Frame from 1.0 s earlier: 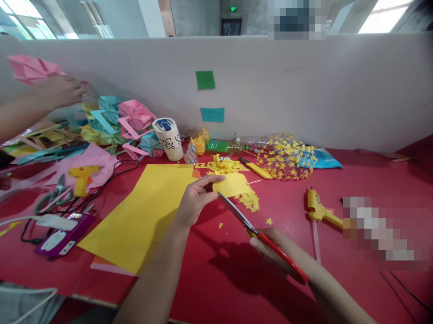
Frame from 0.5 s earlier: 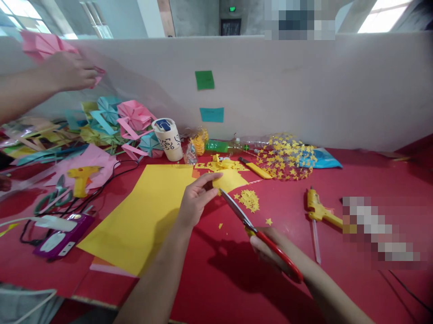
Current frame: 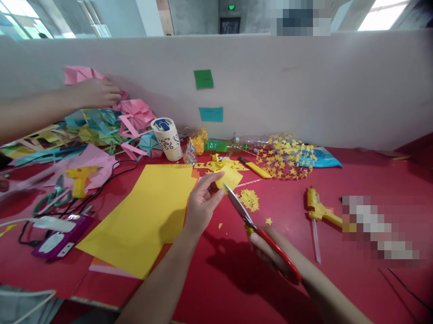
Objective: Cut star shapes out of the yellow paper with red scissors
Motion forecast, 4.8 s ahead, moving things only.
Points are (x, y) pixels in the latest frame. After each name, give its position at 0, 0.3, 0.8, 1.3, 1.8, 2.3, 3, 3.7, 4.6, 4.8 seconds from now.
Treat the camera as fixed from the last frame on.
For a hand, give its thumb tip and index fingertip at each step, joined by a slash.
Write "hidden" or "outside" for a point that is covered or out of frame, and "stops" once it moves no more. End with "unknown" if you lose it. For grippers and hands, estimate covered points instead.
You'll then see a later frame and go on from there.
red-handled scissors: (255, 229) (255, 228) (256, 229) (259, 237) (257, 236) stops
yellow paper strip with star cutouts: (229, 178) (229, 177) (229, 178) (237, 196) (237, 189) (249, 185) (242, 205) (240, 205) (237, 204) (237, 203)
left hand: (223, 190)/(223, 174) (224, 189)/(222, 174) (223, 190)/(223, 174) (217, 203)/(226, 189) (219, 197)/(218, 173) (227, 190)/(228, 197) (220, 187)/(220, 194) (220, 189)/(219, 195) (219, 189)/(217, 197) (218, 190)/(215, 199)
right hand: (248, 232)/(258, 249) (247, 230)/(257, 248) (247, 232)/(261, 250) (251, 241)/(268, 258) (246, 241)/(262, 255) (246, 235)/(262, 247) (250, 240)/(262, 251) (248, 235)/(264, 253) stops

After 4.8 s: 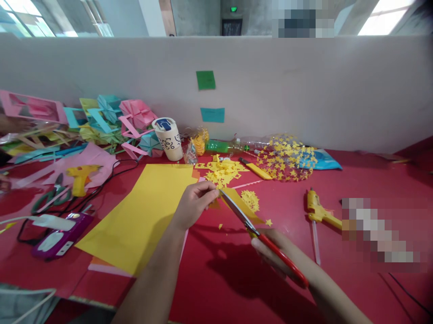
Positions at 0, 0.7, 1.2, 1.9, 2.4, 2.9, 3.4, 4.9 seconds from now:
red-handled scissors: (259, 234) (258, 234) (257, 234) (274, 218) (285, 212) (287, 217) (292, 211) (270, 214)
yellow paper strip with star cutouts: (238, 204) (230, 191) (234, 190) (228, 205) (261, 237) (262, 243) (260, 212) (242, 220)
small yellow paper star: hidden hidden hidden (219, 192) (234, 193) hidden hidden hidden
left hand: (219, 190)/(216, 200) (224, 192)/(224, 203) (224, 191)/(225, 201) (217, 195)/(215, 204) (238, 195)/(234, 203) (247, 196)/(242, 200) (260, 213)/(255, 215) (244, 202)/(241, 201)
right hand: (250, 239)/(266, 255) (253, 239)/(261, 257) (249, 236)/(259, 260) (258, 225)/(266, 235) (264, 234)/(261, 234) (267, 238)/(263, 239) (264, 210)/(264, 214) (257, 215)/(265, 226)

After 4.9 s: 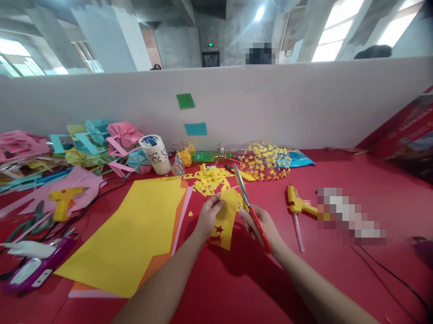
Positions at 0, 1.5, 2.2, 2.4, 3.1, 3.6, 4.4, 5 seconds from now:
red-handled scissors: (250, 208) (244, 222) (243, 223) (244, 224) (244, 225) (244, 225) (241, 225) (241, 228)
yellow paper strip with star cutouts: (227, 218) (211, 213) (211, 211) (208, 212) (200, 217) (200, 217) (214, 216) (220, 218)
left hand: (227, 200)/(225, 201) (213, 194)/(213, 198) (213, 195)/(214, 200) (213, 195)/(213, 201) (211, 199)/(212, 202) (211, 200)/(213, 201) (212, 195)/(211, 206) (213, 197)/(210, 210)
right hand: (237, 210)/(247, 220) (235, 226)/(251, 239) (233, 228)/(250, 239) (233, 231)/(249, 240) (233, 232)/(252, 241) (234, 234)/(253, 240) (234, 226)/(246, 246) (232, 228)/(243, 251)

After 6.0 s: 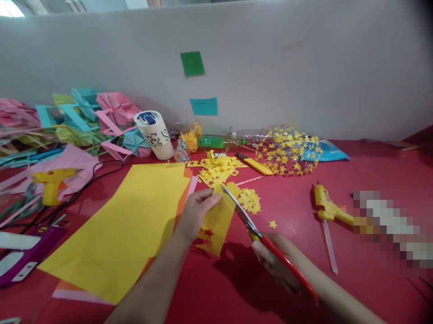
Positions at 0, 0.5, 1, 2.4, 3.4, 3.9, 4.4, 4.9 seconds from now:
red-handled scissors: (260, 237) (264, 227) (272, 229) (261, 240) stops
yellow paper strip with star cutouts: (218, 219) (230, 195) (226, 182) (186, 194) (186, 193) (185, 192) (192, 206) (196, 213)
left hand: (222, 196)/(220, 205) (232, 212)/(234, 229) (247, 218)/(241, 222) (215, 191)/(213, 210) (216, 191)/(212, 211) (217, 192)/(212, 211) (219, 192)/(222, 214) (225, 194)/(226, 217)
right hand: (244, 244)/(262, 259) (253, 227)/(263, 253) (265, 231)/(268, 254) (254, 249)/(270, 262) (251, 243)/(268, 261) (248, 245)/(270, 260) (252, 245)/(262, 264) (253, 246)/(261, 267)

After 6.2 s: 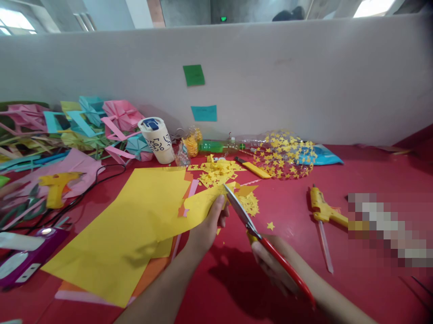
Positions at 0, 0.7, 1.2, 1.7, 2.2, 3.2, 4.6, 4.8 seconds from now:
yellow paper strip with star cutouts: (196, 210) (200, 167) (204, 168) (205, 168) (205, 168) (209, 168) (199, 180) (199, 180)
left hand: (222, 193)/(226, 216) (213, 190)/(213, 195) (213, 191)/(212, 197) (214, 191)/(213, 197) (214, 191)/(213, 197) (213, 192)/(211, 198) (222, 194)/(222, 207) (222, 194)/(223, 207)

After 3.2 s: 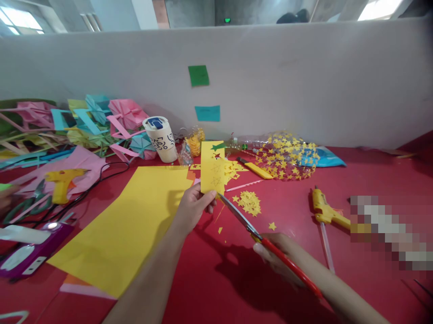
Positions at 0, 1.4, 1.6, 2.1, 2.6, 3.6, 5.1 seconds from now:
yellow paper strip with star cutouts: (212, 167) (202, 178) (202, 179) (214, 165) (227, 167) (233, 182) (233, 189)
left hand: (216, 191)/(214, 196) (225, 193)/(225, 206) (225, 193)/(225, 206) (218, 190)/(218, 194) (216, 190)/(218, 192) (215, 190)/(212, 200) (213, 190)/(209, 202)
right hand: (247, 246)/(270, 258) (246, 241)/(258, 263) (245, 240)/(259, 261) (248, 240)/(260, 260) (250, 243)/(265, 262) (250, 249)/(265, 266) (250, 250)/(269, 265)

